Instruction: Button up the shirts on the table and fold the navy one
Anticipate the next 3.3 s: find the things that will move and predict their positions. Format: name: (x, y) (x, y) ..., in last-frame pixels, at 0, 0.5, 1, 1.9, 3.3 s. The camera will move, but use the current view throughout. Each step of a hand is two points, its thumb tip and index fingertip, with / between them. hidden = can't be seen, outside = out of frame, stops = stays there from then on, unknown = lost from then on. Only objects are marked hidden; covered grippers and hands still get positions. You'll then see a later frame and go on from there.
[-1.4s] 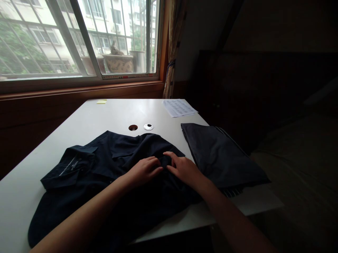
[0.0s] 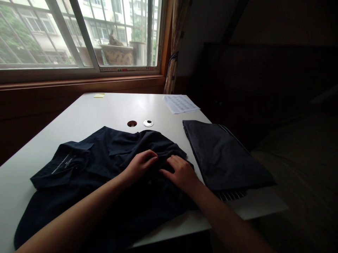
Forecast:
left hand: (158, 159)/(158, 160) (156, 159)/(158, 160) (161, 165)/(160, 167) (153, 152)/(152, 155) (155, 155)/(156, 153)
right hand: (161, 170)/(166, 167) (163, 168)/(162, 170) (165, 167)/(164, 170) (166, 168)/(164, 169) (171, 164)/(166, 163)

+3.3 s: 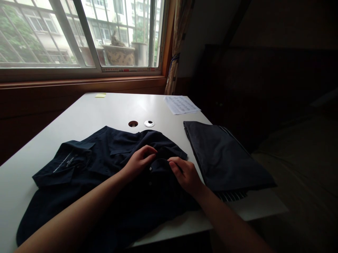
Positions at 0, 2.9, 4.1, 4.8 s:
navy button-up shirt: (114, 187) (134, 176) stops
right hand: (172, 165)/(167, 163) (164, 135)/(162, 129) (169, 148)/(164, 137) (157, 152)/(154, 145)

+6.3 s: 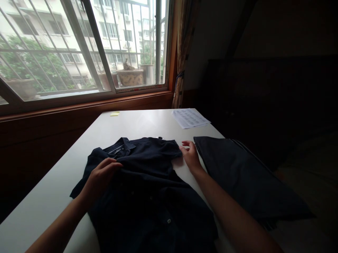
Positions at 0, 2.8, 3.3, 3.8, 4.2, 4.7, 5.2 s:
navy button-up shirt: (148, 194) hidden (41, 191) stops
dark gray polo shirt with white trim: (245, 176) (245, 176) (246, 177) (249, 180) (235, 200) (181, 242) (202, 138)
right hand: (181, 146)/(182, 143) (216, 183)/(213, 176) (223, 182)/(220, 175) (232, 177)/(227, 175) (195, 203)/(185, 195) (183, 185)/(168, 171) (294, 109)/(234, 113)

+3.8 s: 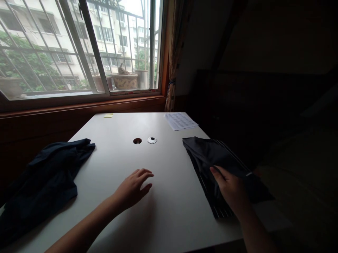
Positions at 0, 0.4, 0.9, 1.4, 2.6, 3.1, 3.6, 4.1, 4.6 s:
dark gray polo shirt with white trim: (224, 170) (208, 180) (162, 194) (185, 134) (157, 185) (161, 186) (152, 187) (152, 187) (153, 189)
left hand: (150, 184)/(155, 177) (172, 175)/(171, 156) unknown
right hand: (211, 169)/(208, 168) (179, 187)/(171, 182) (166, 163)/(156, 157) (243, 111)/(209, 115) (170, 167)/(166, 163) (164, 159)/(157, 154) (167, 173)/(161, 157) (168, 159)/(166, 159) (178, 143)/(176, 141)

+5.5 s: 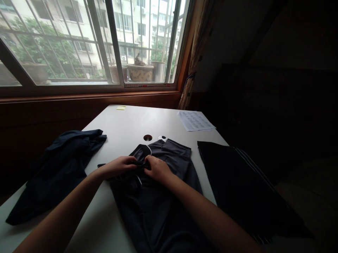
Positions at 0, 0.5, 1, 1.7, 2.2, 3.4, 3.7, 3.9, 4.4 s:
left hand: (137, 167)/(139, 165) (147, 169)/(150, 160) (150, 166)/(149, 163) (149, 162)/(149, 156) (148, 163)/(149, 155) (145, 165)/(147, 166) stops
right hand: (146, 170)/(145, 163) (155, 161)/(155, 164) (155, 161)/(153, 158) (152, 168)/(151, 163) (154, 163)/(153, 165) (150, 169)/(150, 168) stops

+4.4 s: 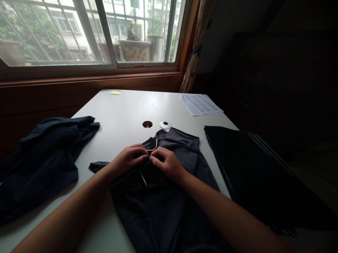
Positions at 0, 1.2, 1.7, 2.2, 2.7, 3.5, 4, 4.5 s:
left hand: (147, 157)/(148, 158) (149, 157)/(150, 157) (149, 156)/(149, 157) (150, 162)/(151, 157) (149, 157)/(150, 155) (147, 155)/(148, 146) (149, 158)/(150, 145) (149, 160)/(152, 149)
right hand: (152, 158)/(152, 159) (154, 158)/(152, 159) (154, 156)/(153, 158) (155, 155)/(154, 156) (155, 156)/(155, 156) (153, 158)/(155, 158) (159, 153)/(162, 155) (156, 155)/(158, 142)

